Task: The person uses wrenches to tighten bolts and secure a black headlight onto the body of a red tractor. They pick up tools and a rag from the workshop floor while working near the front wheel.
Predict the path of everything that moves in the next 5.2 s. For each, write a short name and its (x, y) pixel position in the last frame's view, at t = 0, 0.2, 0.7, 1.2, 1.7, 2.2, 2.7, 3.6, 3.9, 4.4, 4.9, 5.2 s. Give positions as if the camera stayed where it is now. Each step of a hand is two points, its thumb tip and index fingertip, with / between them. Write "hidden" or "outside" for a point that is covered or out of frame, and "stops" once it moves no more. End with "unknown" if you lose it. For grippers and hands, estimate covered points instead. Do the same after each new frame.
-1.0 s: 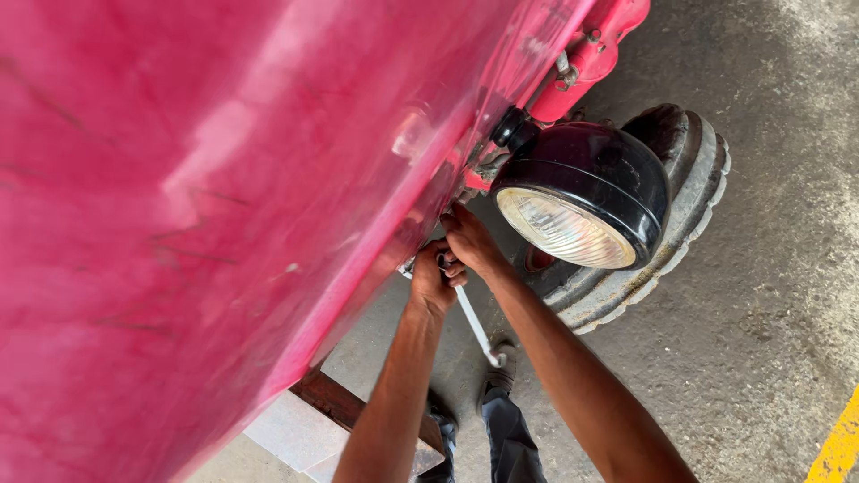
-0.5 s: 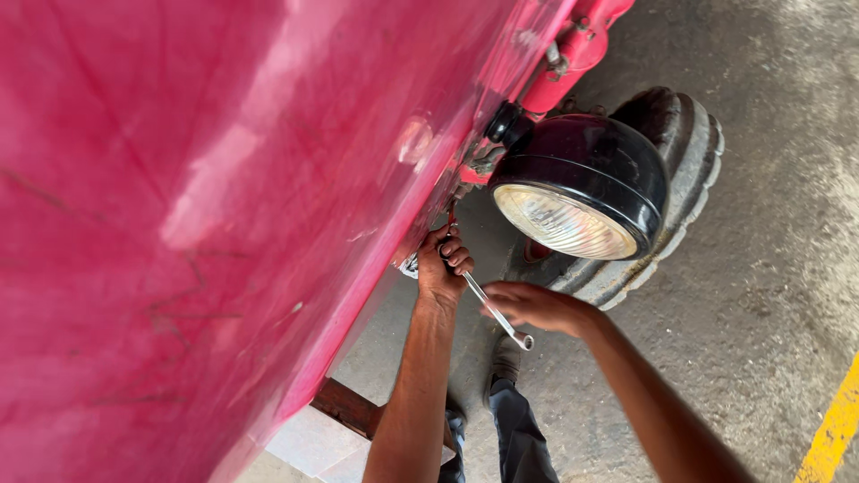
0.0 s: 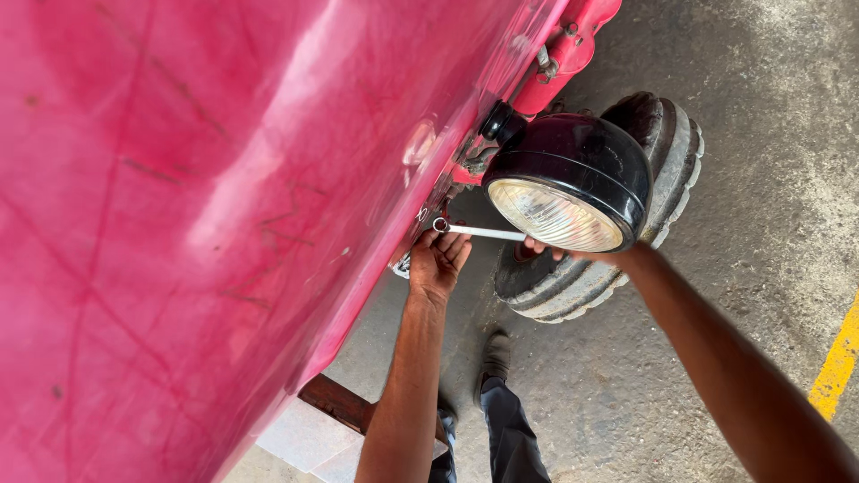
long silver ring wrench: (494, 233) (497, 230) (482, 220) (488, 221) (497, 252) (520, 250) (505, 256) (508, 258) (487, 253) (517, 273) (497, 251) (501, 253)
short combination wrench: (444, 213) (446, 217) (442, 221) (448, 222) (454, 223) hidden hidden hidden hidden (447, 230) stops
left hand: (435, 227)/(446, 226) (437, 229)/(450, 226) (429, 234)/(444, 231) (434, 214)/(445, 215) (453, 227)/(451, 233) (445, 223)/(444, 233) (444, 230)/(450, 231) stops
right hand: (541, 226)/(533, 227) (574, 164)/(554, 163) (577, 137)/(558, 134) (594, 138)/(577, 130) (602, 252)/(591, 228) (612, 260)/(598, 262) (575, 276)/(587, 264) (559, 275)/(574, 261) (558, 271)/(557, 270) (568, 294)/(556, 294) (551, 264)/(572, 240) (533, 255)/(525, 243)

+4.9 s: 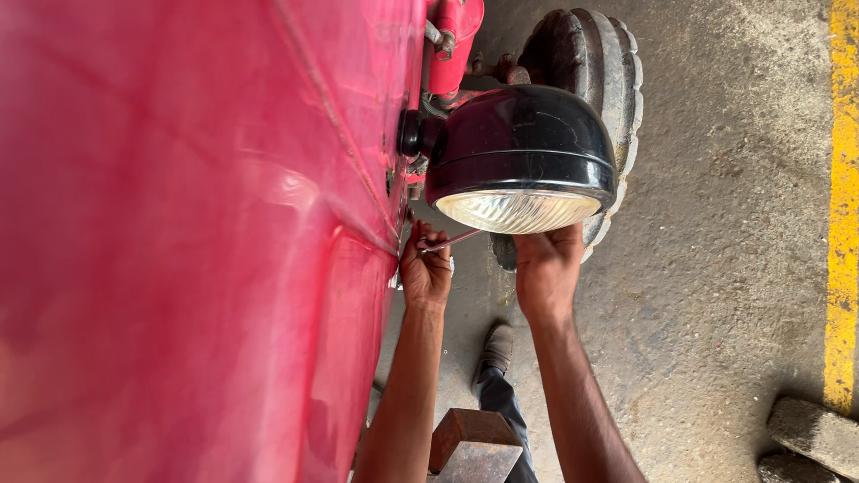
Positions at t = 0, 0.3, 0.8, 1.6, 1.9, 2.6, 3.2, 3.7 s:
long silver ring wrench: (464, 236) (473, 235) (508, 321) (473, 267) (466, 241) (464, 238) (477, 268) (485, 353)
short combination wrench: (415, 231) (417, 231) (418, 231) (418, 232) (416, 230) (413, 234) (419, 235) (437, 259)
left hand: (411, 232)/(419, 225) (412, 231)/(418, 227) (414, 229)/(420, 227) (415, 231)/(420, 230) (413, 228)/(420, 227) (411, 231)/(416, 234) (416, 240)/(425, 246) (424, 267)/(437, 272)
right hand: (524, 228)/(536, 195) (506, 224)/(494, 215) (499, 282)/(478, 274) (501, 261)/(479, 265) (503, 217)/(484, 221) (485, 234)/(474, 235) (562, 237)/(539, 254) (535, 316)/(510, 301)

